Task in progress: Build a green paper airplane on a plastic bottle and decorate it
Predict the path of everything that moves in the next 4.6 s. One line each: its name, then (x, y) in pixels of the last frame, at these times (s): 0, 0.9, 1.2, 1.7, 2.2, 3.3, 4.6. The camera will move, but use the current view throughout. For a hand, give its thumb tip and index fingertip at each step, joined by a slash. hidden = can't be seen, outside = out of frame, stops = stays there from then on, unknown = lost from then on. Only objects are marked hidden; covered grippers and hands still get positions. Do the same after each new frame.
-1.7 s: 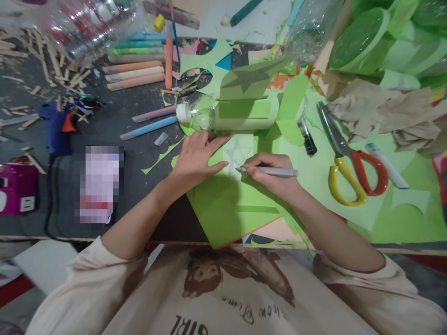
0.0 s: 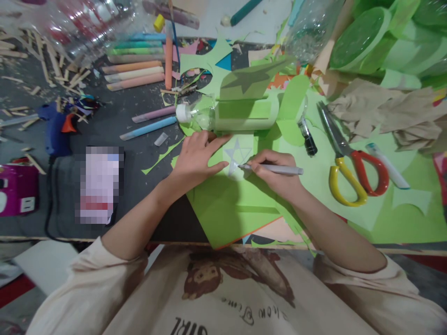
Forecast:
silver-grey marker pen: (273, 168) (276, 164) (277, 163) (278, 162) stops
right hand: (249, 166)/(250, 172) (249, 159)/(259, 168) (251, 159)/(260, 169) (254, 160)/(261, 168) (255, 161)/(261, 168) (258, 160)/(265, 168) (256, 163)/(261, 168)

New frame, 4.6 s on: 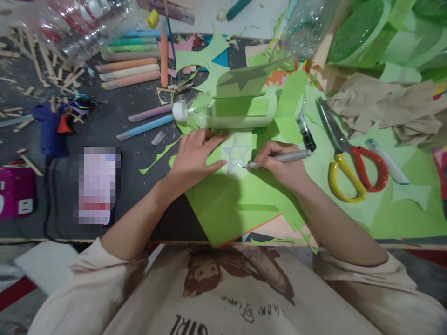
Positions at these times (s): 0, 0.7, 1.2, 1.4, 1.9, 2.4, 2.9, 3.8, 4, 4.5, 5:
silver-grey marker pen: (279, 159) (275, 160) (280, 159) (279, 160) (279, 158) (278, 156) (271, 154) (264, 160) (264, 154) (268, 154) (265, 158)
right hand: (254, 161)/(259, 165) (255, 162)/(259, 166) (258, 162)/(263, 167) (260, 162)/(267, 168) (258, 159)/(261, 164) (254, 156)/(259, 160) (248, 153)/(251, 152) (241, 160)/(246, 162) (244, 154)/(247, 155) (245, 151)/(249, 153) (242, 158)/(247, 160)

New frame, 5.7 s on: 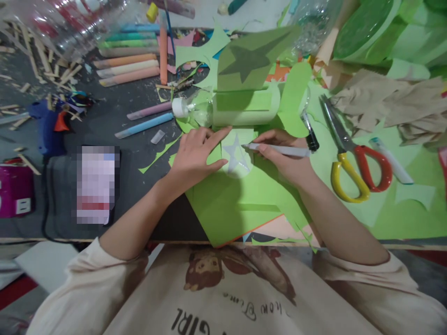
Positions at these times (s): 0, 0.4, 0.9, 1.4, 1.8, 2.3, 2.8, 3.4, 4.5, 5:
right hand: (254, 148)/(253, 147) (249, 149)/(250, 150) (252, 151)/(255, 155) (253, 147)/(252, 147) (251, 148)/(253, 153) (261, 148)/(262, 155) (259, 148)/(260, 156) (257, 152)/(260, 158) (260, 146)/(259, 153) (252, 151)/(251, 151)

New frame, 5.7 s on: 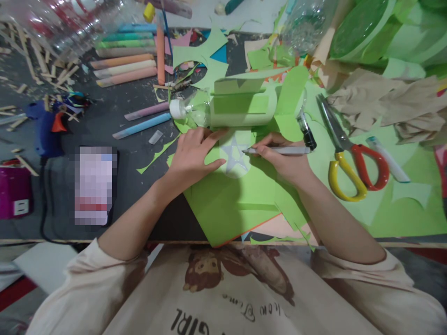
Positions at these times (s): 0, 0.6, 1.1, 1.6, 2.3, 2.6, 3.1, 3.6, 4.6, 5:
right hand: (251, 148)/(254, 154) (254, 145)/(254, 151) (257, 144)/(258, 152) (251, 147)/(252, 150) (255, 146)/(258, 152) (253, 148)/(256, 155) (255, 148)/(256, 153) (260, 144)/(259, 153) (245, 151)/(247, 150) (245, 149)/(248, 152)

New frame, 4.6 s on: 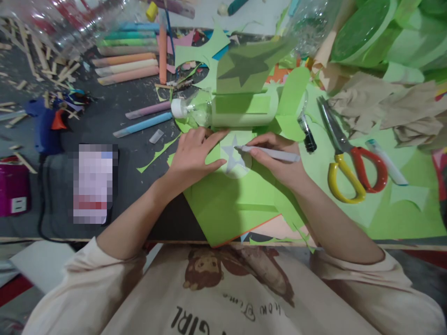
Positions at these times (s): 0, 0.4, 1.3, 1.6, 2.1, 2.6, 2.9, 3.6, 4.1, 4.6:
silver-grey marker pen: (269, 153) (270, 152) (270, 151) (273, 151) (272, 150) (272, 152) (278, 154) (273, 160) stops
right hand: (246, 151)/(247, 151) (246, 150)/(249, 153) (248, 149)/(249, 151) (250, 148)/(252, 153) (250, 148)/(250, 151) (251, 150)/(250, 153) (255, 152)/(253, 156) (250, 156)/(249, 163) (244, 157)/(245, 163) (246, 155)/(248, 161)

